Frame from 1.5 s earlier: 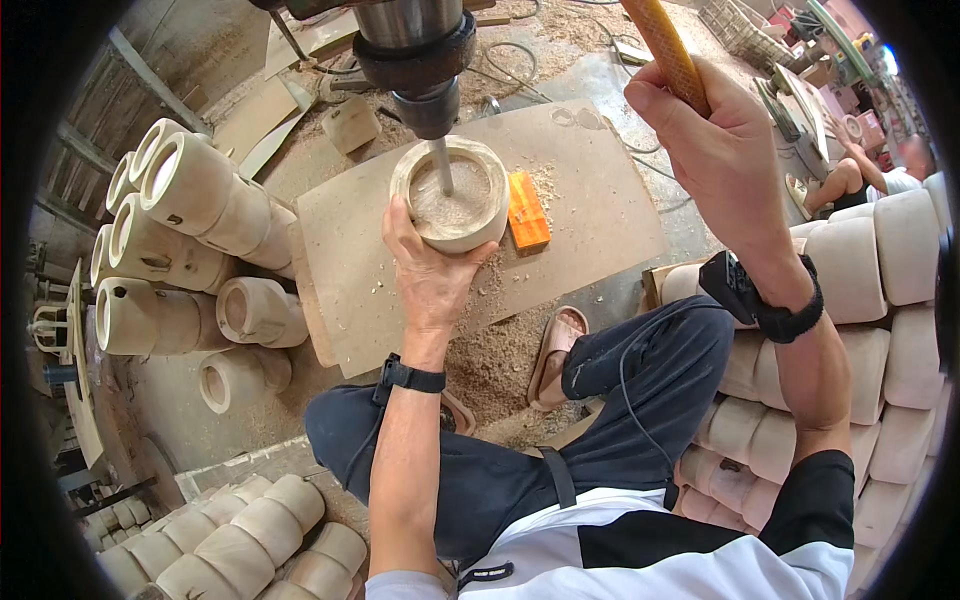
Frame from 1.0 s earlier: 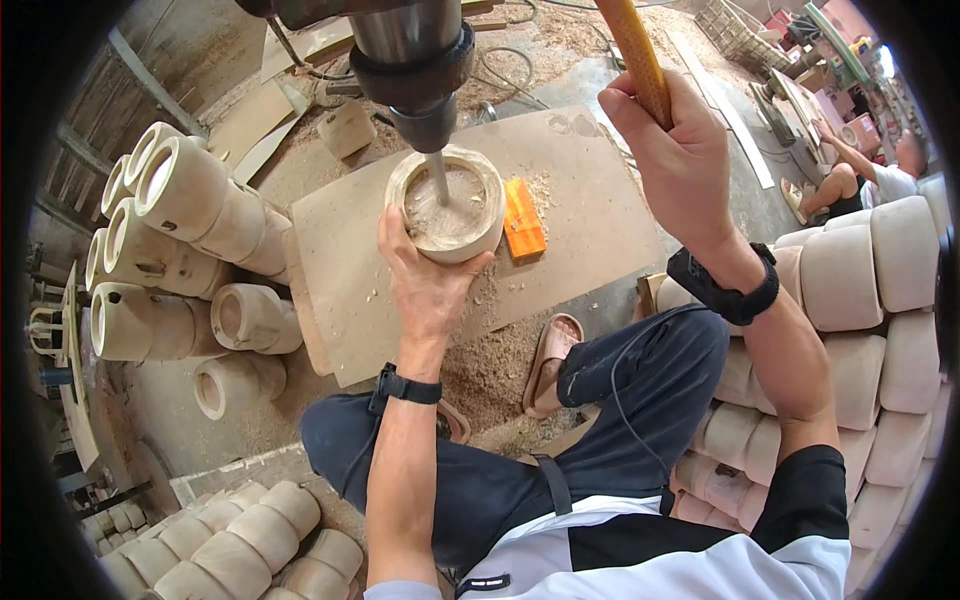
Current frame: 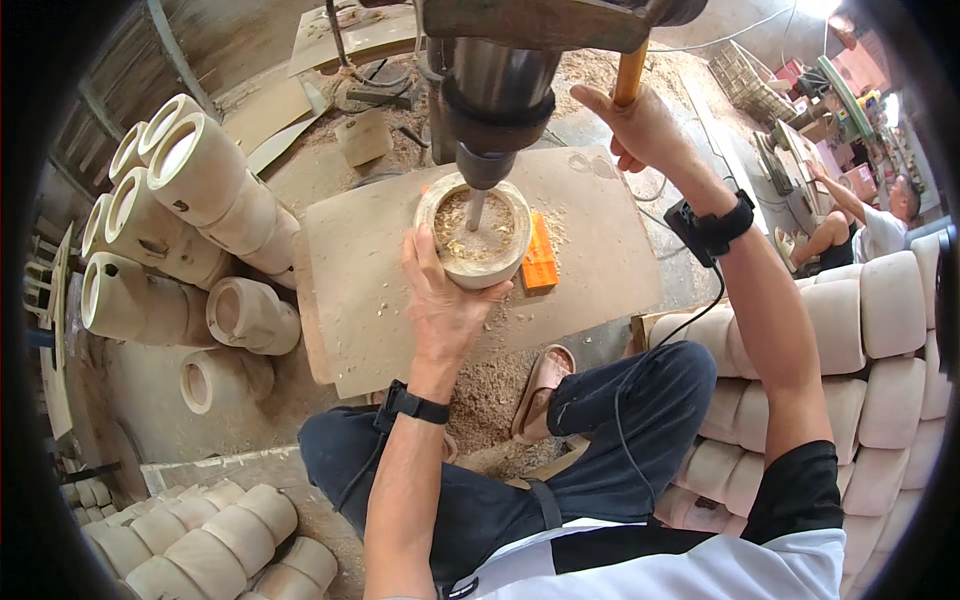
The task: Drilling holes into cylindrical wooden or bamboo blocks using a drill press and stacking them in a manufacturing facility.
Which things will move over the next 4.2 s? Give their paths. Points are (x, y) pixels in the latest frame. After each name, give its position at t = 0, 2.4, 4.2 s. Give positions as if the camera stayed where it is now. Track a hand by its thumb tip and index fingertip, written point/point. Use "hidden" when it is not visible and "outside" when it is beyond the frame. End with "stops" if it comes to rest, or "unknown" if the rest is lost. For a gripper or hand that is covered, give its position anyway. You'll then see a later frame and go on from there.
left hand: (506, 286)/(424, 223) (510, 286)/(425, 221) (510, 278)/(410, 198)

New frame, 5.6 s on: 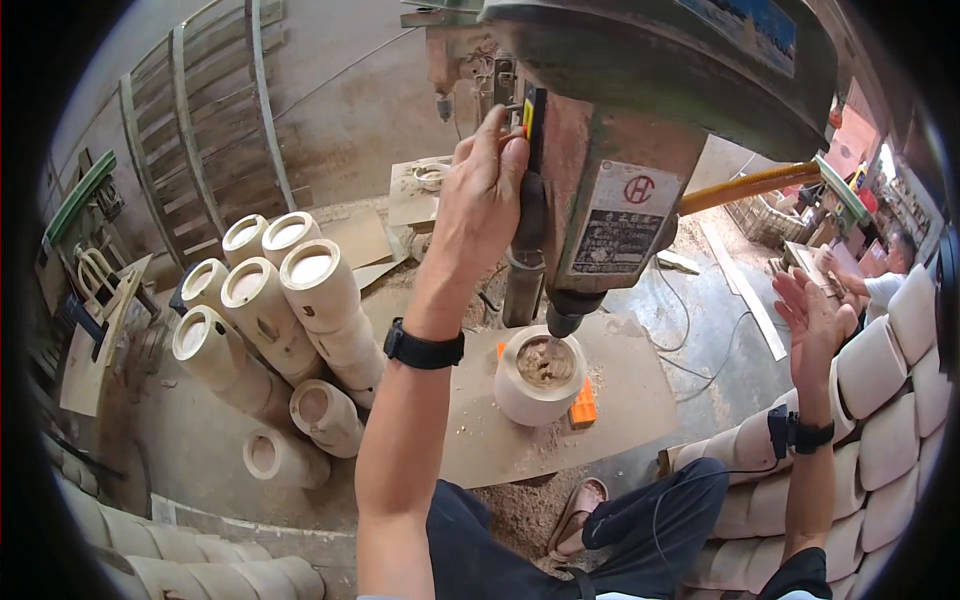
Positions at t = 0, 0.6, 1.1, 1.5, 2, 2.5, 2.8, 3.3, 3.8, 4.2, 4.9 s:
hollowed cylindrical wooden block: (538, 376) (538, 376) (534, 375) (536, 374) (533, 379) (525, 418) (521, 436) (551, 522) (550, 535) (501, 541) hidden
left hand: (525, 141)/(505, 110) (359, 329)/(364, 323) (487, 358)/(484, 345) (495, 357)/(494, 341) (490, 372)/(495, 360) (479, 403)/(485, 390) (479, 434)/(474, 409) (514, 504)/(534, 523) (522, 526)/(520, 522) (534, 588)/(458, 546) unknown
right hand: (814, 284)/(794, 271) (766, 284)/(746, 272) (583, 341)/(566, 341) (574, 348)/(567, 337) (566, 357)/(558, 348) (567, 397)/(562, 384) (574, 414)/(554, 403) (569, 492)/(568, 494) (568, 516)/(569, 497) (547, 501)/(500, 483) outside

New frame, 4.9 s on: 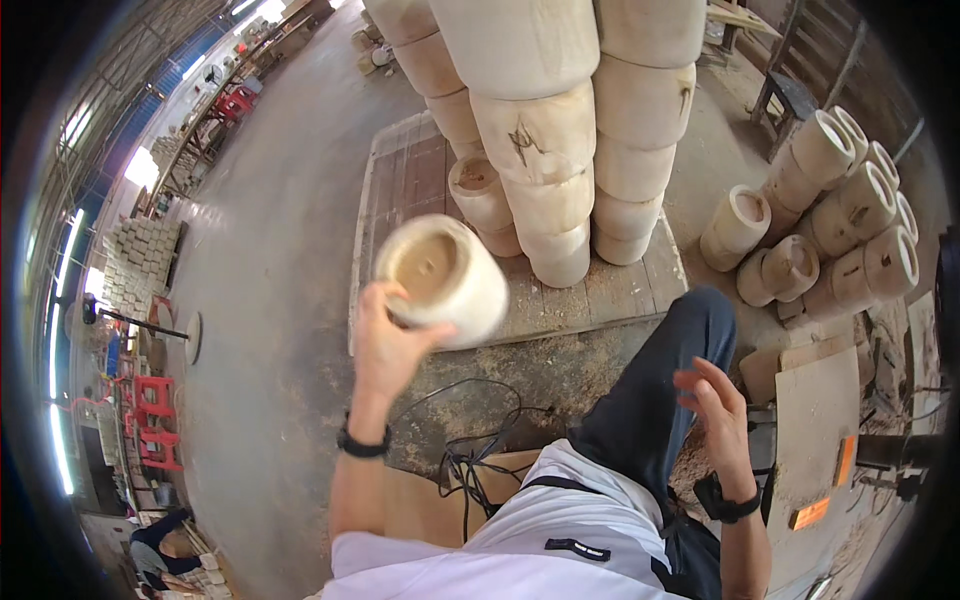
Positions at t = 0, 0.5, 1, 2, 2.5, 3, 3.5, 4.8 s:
hollowed cylindrical wooden block: (441, 280) (462, 147) (463, 141) hidden hidden hidden hidden hidden
hollowed cylindrical wooden block: (789, 267) (789, 267) (789, 267) (783, 267) (791, 253) (830, 420) (833, 471) (848, 476)
left hand: (452, 329)/(402, 293) (476, 166)/(440, 140) (460, 171)/(420, 143) (781, 252)/(758, 235) (775, 233)/(770, 219) (832, 390)/(838, 373) (835, 451)/(847, 431) unknown
right hand: (701, 381)/(692, 360) (737, 426)/(727, 417) (745, 451)/(737, 438) (761, 490)/(754, 478) (770, 483)/(764, 471) (808, 480)/(810, 468) (813, 500)/(818, 494) unknown

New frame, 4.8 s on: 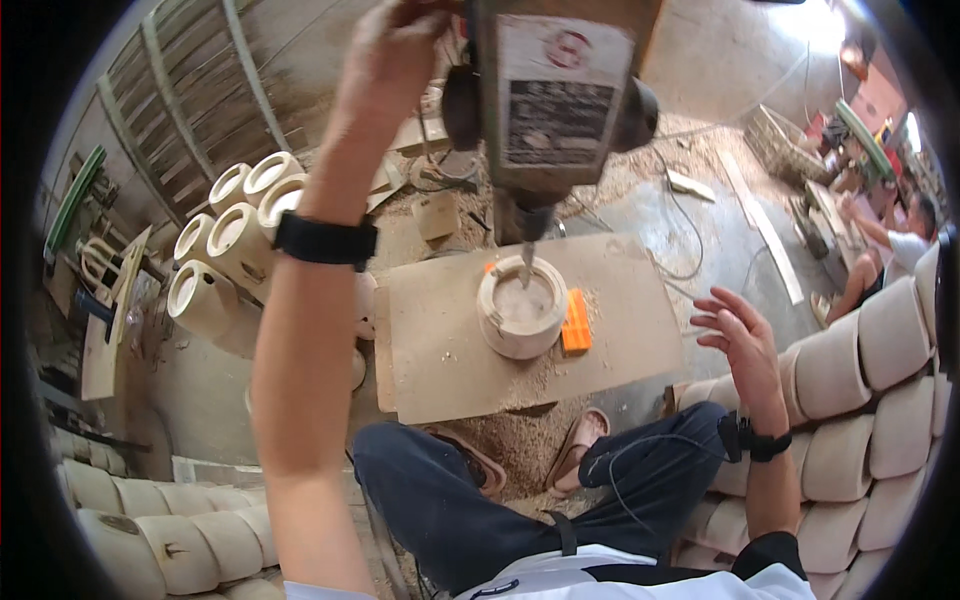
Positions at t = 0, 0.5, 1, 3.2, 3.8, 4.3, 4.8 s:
yellow drill press feed lever: hidden hidden hidden (832, 153) (776, 177) (711, 210) (667, 207)
left hand: (427, 18)/outside (378, 38)/(396, 24) (524, 367)/(463, 296) (552, 340)/(475, 285) (555, 333)/(479, 285) stops

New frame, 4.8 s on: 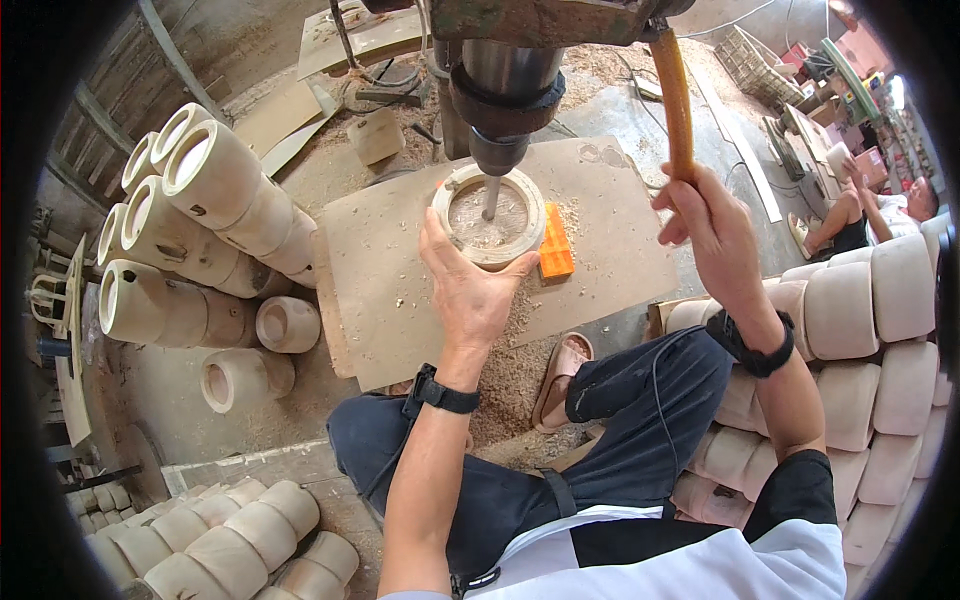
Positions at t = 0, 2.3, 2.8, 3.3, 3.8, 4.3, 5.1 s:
hollowed cylindrical wooden block: (489, 217) (485, 214) (486, 218) (501, 316) (448, 465) outside outside
yellow drill press feed lever: (675, 102) (758, 93) hidden hidden hidden hidden hidden
left hand: (531, 258)/(430, 207) (529, 255)/(426, 207) (522, 267)/(417, 205) (504, 333)/(449, 291) (453, 525)/(382, 481) outside outside
right hand: (677, 181)/(663, 177) (845, 178)/(809, 159) (599, 119)/(581, 100) (559, 322)/(551, 294) (494, 453)/(464, 418) (427, 514)/(406, 509) (468, 463)/(453, 454)

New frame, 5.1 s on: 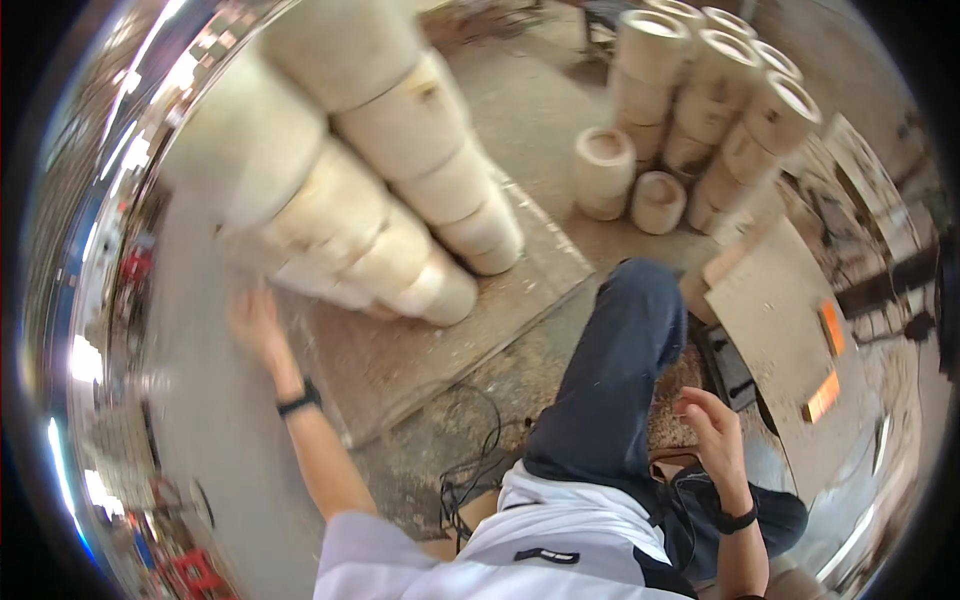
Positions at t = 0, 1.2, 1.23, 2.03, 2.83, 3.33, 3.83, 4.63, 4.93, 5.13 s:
hollowed cylindrical wooden block: (603, 165) (678, 175) (697, 188) (802, 339) (815, 348) stops
left hand: (250, 293)/(250, 285) (662, 150)/(653, 138) (685, 168)/(678, 153) (820, 330)/(816, 296) (802, 382)/(827, 299) (806, 385)/(832, 298) (811, 378)/(832, 300) (809, 381)/(838, 303) stops
right hand: (690, 410)/(683, 394) (738, 375)/(748, 347) (743, 374)/(755, 346) (812, 396)/(818, 382) unknown

